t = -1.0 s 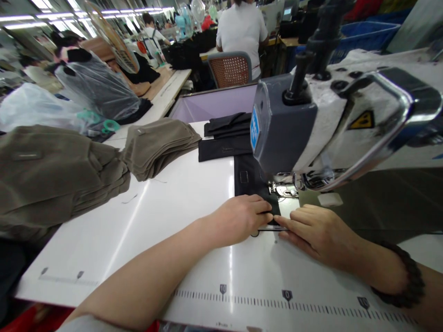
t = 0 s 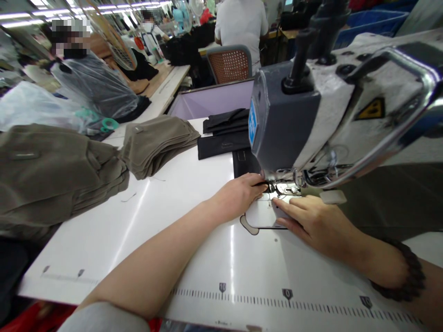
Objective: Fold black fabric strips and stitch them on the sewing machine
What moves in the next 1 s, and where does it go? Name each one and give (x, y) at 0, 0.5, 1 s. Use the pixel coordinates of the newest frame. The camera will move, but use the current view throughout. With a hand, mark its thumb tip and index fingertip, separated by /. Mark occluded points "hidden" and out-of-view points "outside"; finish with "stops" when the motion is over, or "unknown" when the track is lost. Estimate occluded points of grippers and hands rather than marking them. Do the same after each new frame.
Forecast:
black fabric piece: (248, 165) (246, 164) (227, 196)
left hand: (265, 194)/(268, 190) (265, 193)/(267, 190) (273, 227)/(266, 218)

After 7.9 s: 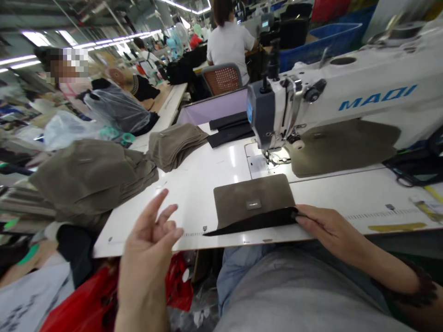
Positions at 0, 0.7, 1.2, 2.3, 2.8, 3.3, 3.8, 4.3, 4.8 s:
black fabric piece: (255, 221) (258, 204) (257, 199) (251, 202) (248, 200) (247, 199) (246, 201) (247, 201) (253, 201)
olive fabric panel: (253, 197) (248, 185) (246, 181) (242, 185) hidden hidden hidden hidden hidden
left hand: (177, 218)/(166, 198) (231, 221)/(221, 194) (227, 211)/(223, 202) (223, 209)/(224, 206) (219, 208)/(208, 191) (220, 205)/(220, 199) (218, 207)/(218, 201) (219, 207)/(219, 200) (218, 208)/(222, 201)
right hand: (298, 218)/(286, 214) (292, 200)/(290, 209) (292, 193)/(293, 205) (289, 193)/(291, 179) (286, 194)/(281, 193) (283, 190)/(276, 189) (283, 191)/(275, 190) (283, 191)/(277, 190) (282, 193)/(278, 191)

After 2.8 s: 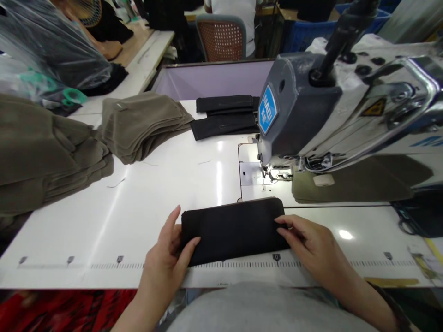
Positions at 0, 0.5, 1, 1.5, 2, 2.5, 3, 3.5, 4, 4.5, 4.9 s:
black fabric piece: (234, 231) (234, 230) (232, 231) (233, 231) (240, 233) (239, 235) (236, 230) (235, 229) (244, 182) (252, 170) (251, 169)
left hand: (193, 237)/(180, 209) (196, 236)/(196, 222) (192, 238)/(194, 224) (193, 238)/(195, 223) (192, 237)/(199, 224) (192, 234)/(198, 223) (236, 245)/(228, 219) (199, 238)/(190, 212) (252, 192)/(246, 166) (266, 190)/(259, 171) (266, 189)/(258, 171)
right hand: (283, 229)/(276, 224) (281, 224)/(272, 218) (280, 224)/(269, 217) (281, 224)/(271, 218) (279, 229)/(273, 220) (275, 231)/(274, 223) (252, 242)/(240, 229) (247, 244)/(232, 223) (270, 216)/(262, 205) (277, 202)/(268, 192) (277, 201)/(268, 191)

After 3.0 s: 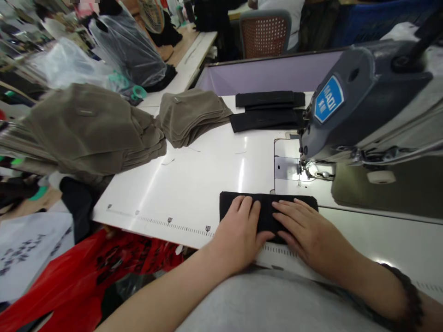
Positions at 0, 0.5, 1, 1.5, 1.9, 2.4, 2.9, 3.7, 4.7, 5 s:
black fabric piece: (267, 216) (265, 215) (279, 174) (288, 164) (286, 162) (288, 159) (286, 158) (280, 140) (266, 185) (265, 182)
left hand: (266, 228)/(259, 205) (232, 216)/(226, 192) (285, 185)/(280, 159) (300, 185)/(294, 165) (301, 184)/(293, 165) (300, 181)/(291, 165) (297, 192)/(297, 190) (295, 173)/(292, 175) (301, 209)/(291, 194) (295, 205)/(303, 199)
right hand: (282, 229)/(271, 216) (276, 231)/(263, 210) (304, 208)/(295, 198) (314, 197)/(303, 187) (313, 196)/(303, 186) (312, 194)/(302, 183) (314, 200)/(304, 192) (312, 190)/(304, 183) (320, 198)/(309, 193) (318, 211)/(311, 206)

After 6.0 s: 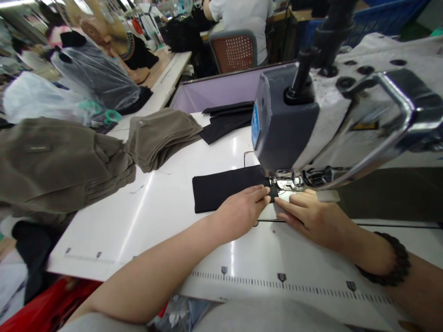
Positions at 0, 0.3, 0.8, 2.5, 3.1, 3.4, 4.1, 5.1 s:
black fabric piece: (232, 187) (231, 180) (230, 173) (248, 194) (255, 185) (255, 181) (254, 176) (250, 165)
left hand: (263, 209)/(270, 201) (265, 197)/(270, 194) (263, 188)/(264, 188) (257, 222)/(263, 200) (268, 209)/(268, 186) (268, 206)/(269, 185) (267, 202)/(267, 181) (268, 198)/(269, 196)
right hand: (280, 214)/(276, 204) (281, 210)/(276, 199) (282, 212)/(275, 199) outside (285, 217)/(279, 206) (285, 214)/(279, 203) (283, 211)/(278, 198) (281, 207)/(276, 196)

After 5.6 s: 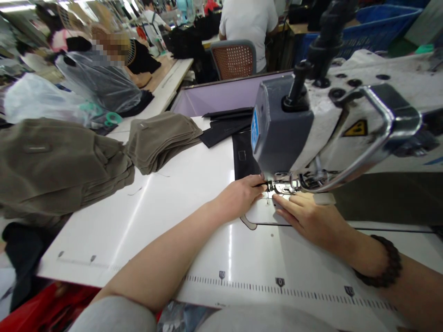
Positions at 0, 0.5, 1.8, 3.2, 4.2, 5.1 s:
black fabric piece: (247, 159) (233, 168) (232, 205) (232, 204) (232, 193) (228, 178)
left hand: (265, 193)/(269, 191) (265, 202)/(263, 194) (272, 228)/(274, 216) (268, 231)/(271, 224) (265, 216)/(271, 207) (263, 192)/(263, 192)
right hand: (280, 209)/(275, 199) (280, 210)/(274, 198) (283, 234)/(277, 217) (282, 237)/(275, 222) (279, 222)/(275, 208) (278, 216)/(274, 202)

